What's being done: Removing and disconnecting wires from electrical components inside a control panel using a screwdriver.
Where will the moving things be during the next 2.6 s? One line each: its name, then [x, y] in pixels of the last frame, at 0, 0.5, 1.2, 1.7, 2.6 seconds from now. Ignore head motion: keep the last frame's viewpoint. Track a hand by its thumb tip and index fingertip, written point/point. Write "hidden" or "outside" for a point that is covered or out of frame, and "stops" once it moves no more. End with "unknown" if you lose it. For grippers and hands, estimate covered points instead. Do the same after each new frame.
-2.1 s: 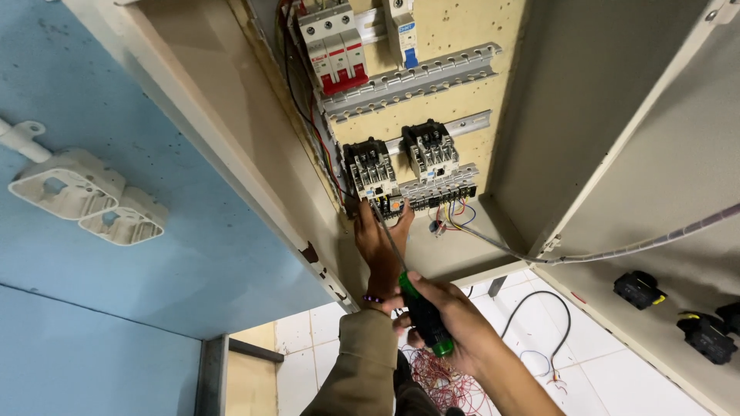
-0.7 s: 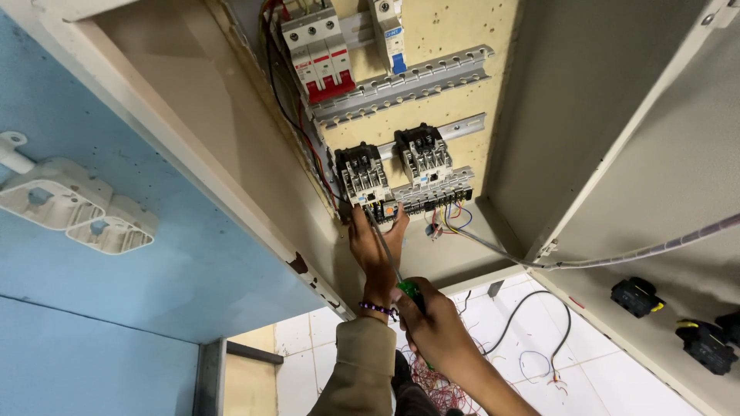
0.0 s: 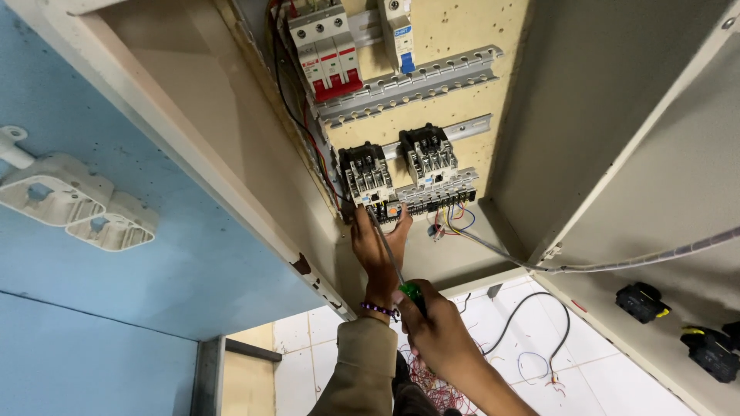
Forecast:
green and black screwdriver: [409, 290] [409, 297] [409, 292] [438, 275] [422, 299]
left hand: [404, 208]/[375, 216] [405, 209]/[373, 214] [406, 212]/[379, 221] [405, 214]/[371, 211] [402, 220]/[360, 203]
right hand: [398, 294]/[401, 309] [401, 277]/[390, 296] [402, 302]/[413, 287] [446, 301]/[472, 293] [422, 324]/[453, 328]

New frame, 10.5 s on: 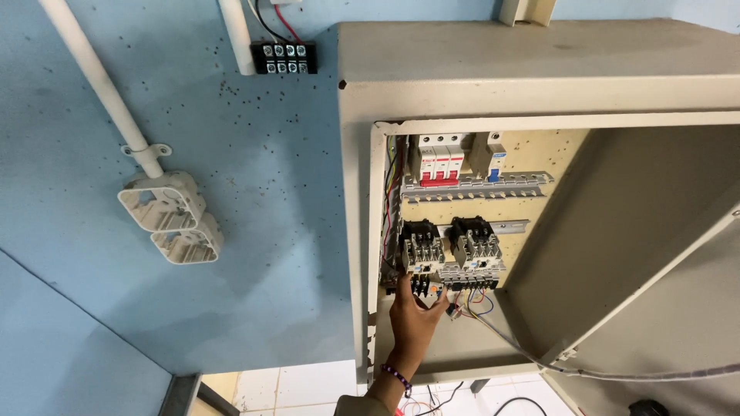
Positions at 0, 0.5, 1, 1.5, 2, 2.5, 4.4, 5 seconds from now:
green and black screwdriver: hidden hidden hidden [466, 396] [460, 382] [454, 376] outside outside
black thermal overload relay: [427, 287] [426, 285] [422, 286] [427, 299] [428, 301] [427, 301] outside outside
left hand: [445, 292]/[414, 271] [442, 297]/[412, 268] [437, 296]/[407, 269] [445, 307]/[413, 276] [447, 310]/[420, 285] [447, 308]/[415, 282] outside outside

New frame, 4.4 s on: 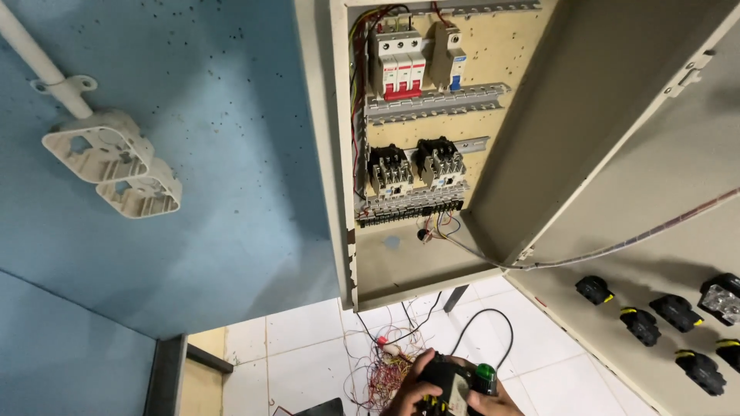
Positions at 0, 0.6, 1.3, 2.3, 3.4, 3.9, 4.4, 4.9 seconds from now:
green and black screwdriver: [482, 382] [528, 364] hidden [542, 303] [513, 307] [498, 301] [478, 290] [480, 256]
black thermal overload relay: [445, 387] [477, 358] [504, 310] [507, 302] [492, 311] [481, 309] [455, 299] [399, 253]
left hand: [440, 412]/[440, 394] [461, 392]/[454, 363] [484, 325]/[473, 299] [509, 310]/[499, 298] [511, 317]/[510, 323] [498, 316]/[498, 318] [469, 314]/[444, 270] [409, 264]/[390, 240]
right hand: [470, 394]/[444, 363] [493, 379]/[486, 332] unknown

